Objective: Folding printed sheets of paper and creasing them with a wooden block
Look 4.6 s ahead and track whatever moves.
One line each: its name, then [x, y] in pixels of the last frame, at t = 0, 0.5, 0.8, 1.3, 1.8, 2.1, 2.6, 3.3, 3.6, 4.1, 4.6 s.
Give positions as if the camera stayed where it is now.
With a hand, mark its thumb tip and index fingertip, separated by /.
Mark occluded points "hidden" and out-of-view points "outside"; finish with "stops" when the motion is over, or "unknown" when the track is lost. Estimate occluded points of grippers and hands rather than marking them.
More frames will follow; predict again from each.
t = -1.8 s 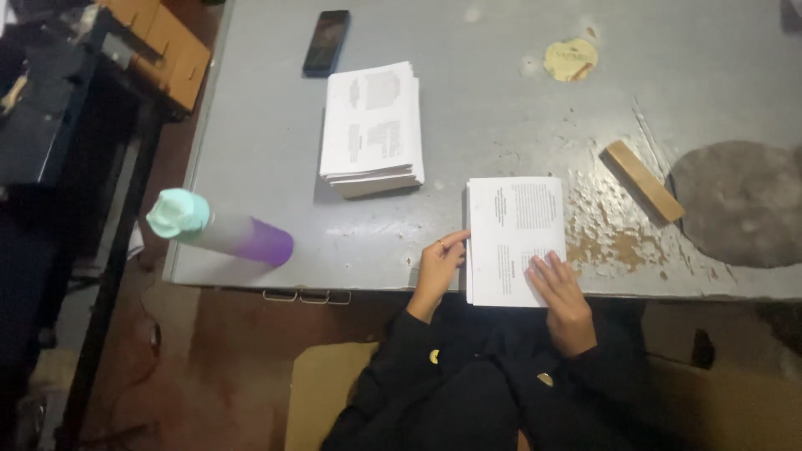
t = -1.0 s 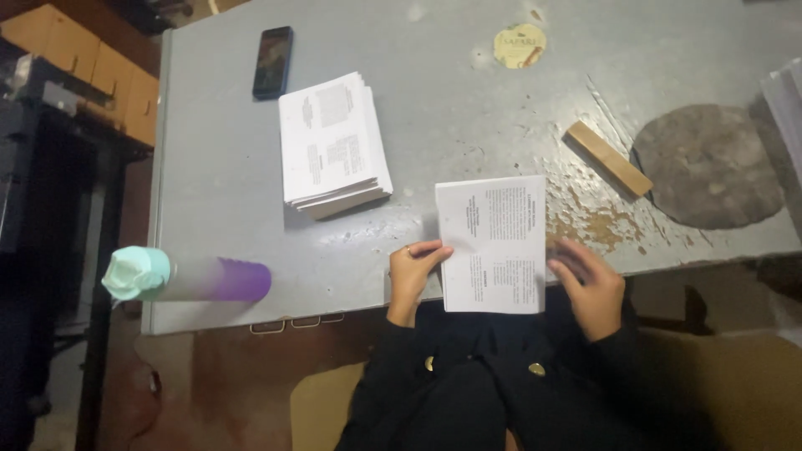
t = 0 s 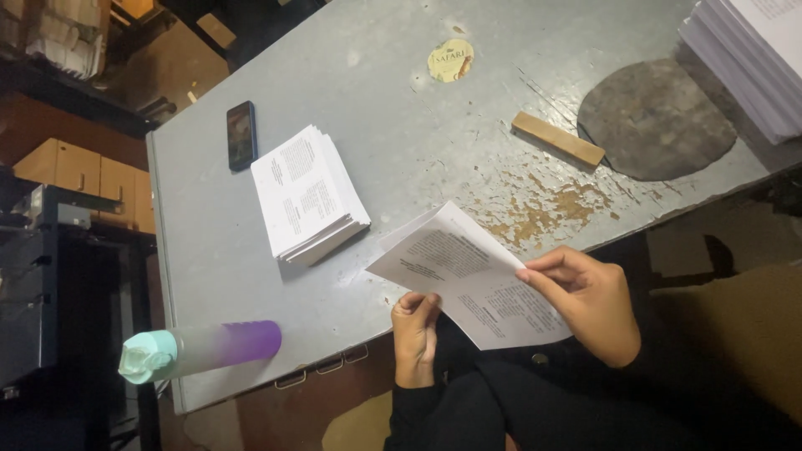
folded printed sheet: [469, 276] [460, 286] [461, 284] [451, 230] [447, 229] [437, 224] [439, 226] [435, 228] stops
wooden block: [558, 139] [558, 139] [558, 139] [558, 139] [558, 139] [558, 139] [558, 139] [558, 139] [534, 153] [479, 160] [520, 210]
left hand: [435, 296]/[423, 298] [436, 302]/[422, 308] [433, 301]/[418, 306] [420, 244]/[407, 240] [416, 243]/[401, 237] [407, 242]/[382, 227] [460, 249]/[470, 219] [471, 253]/[466, 219] [464, 250]/[459, 219] [463, 254]/[441, 215] [462, 252]/[437, 212]
right hand: [521, 277]/[525, 267] [527, 289]/[524, 282] [526, 282]/[525, 281] [494, 209]/[496, 205] [489, 212]/[490, 204] [482, 207]/[484, 203] [486, 207]/[487, 203] [495, 197]/[496, 194] [519, 149]/[529, 157] [466, 162]/[453, 162] [517, 218]/[492, 222]

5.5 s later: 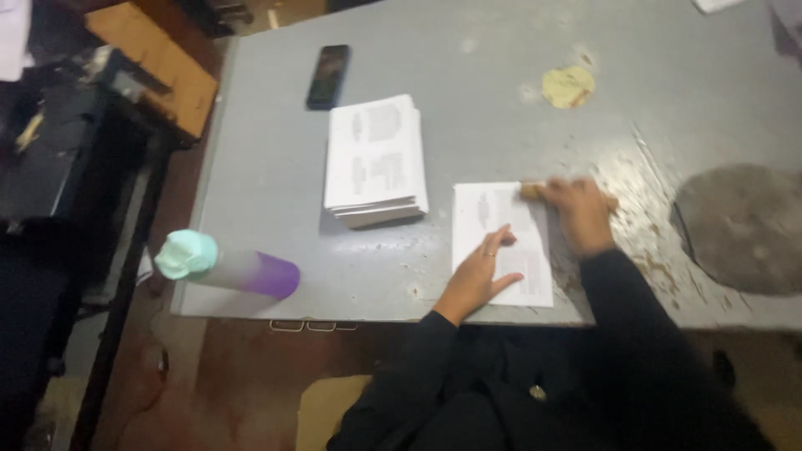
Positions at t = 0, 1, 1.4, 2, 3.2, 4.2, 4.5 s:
folded printed sheet: [501, 243] [499, 267] [663, 208] [691, 174] stops
folded printed sheet: [371, 152] [371, 152] [370, 151] [445, 222] [489, 254] [528, 257] [489, 272]
wooden block: [568, 197] [656, 250] stops
left hand: [520, 278]/[508, 227] [414, 185]/[392, 173] [409, 183]/[394, 172] [487, 278]/[474, 275] [508, 265]/[509, 234] [548, 351]/[547, 304] [532, 344]/[527, 324]
right hand: [554, 198]/[528, 192] [519, 325]/[512, 316] [710, 288]/[704, 271] [615, 285]/[611, 248] [513, 327]/[545, 276] [566, 293]/[587, 280] [542, 305]/[530, 281]

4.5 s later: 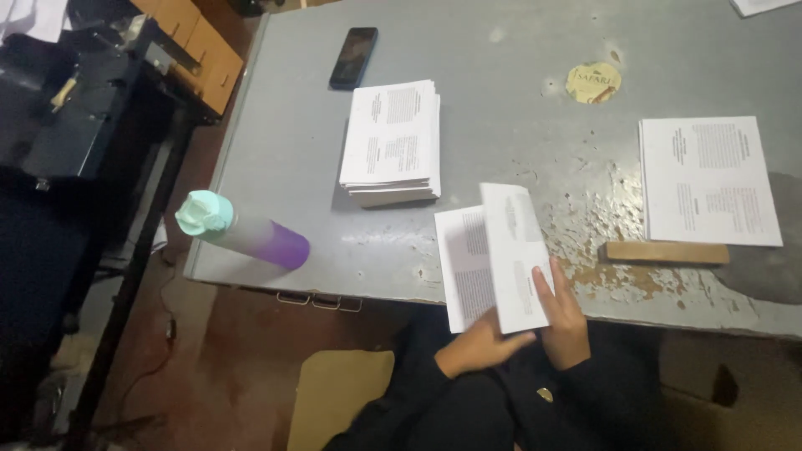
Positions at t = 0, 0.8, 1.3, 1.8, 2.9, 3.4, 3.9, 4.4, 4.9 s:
folded printed sheet: [495, 261] [505, 271] [499, 274] [506, 280] [505, 292] [500, 292] [499, 291] [499, 290] [513, 281]
left hand: [532, 335]/[529, 316] [467, 278]/[459, 264] [462, 273]/[456, 268] [464, 280]/[454, 275] [444, 300]/[430, 304] [440, 299]/[426, 302] [439, 301]/[425, 303] [440, 300]/[427, 305] [446, 294]/[436, 298]
right hand: [545, 298]/[536, 273] [553, 304]/[538, 285] [531, 317]/[516, 290] [567, 306]/[569, 313] [568, 322]/[567, 310] [577, 320]/[578, 326] [584, 318]/[581, 326] [578, 320]/[579, 326] [586, 298]/[584, 304]

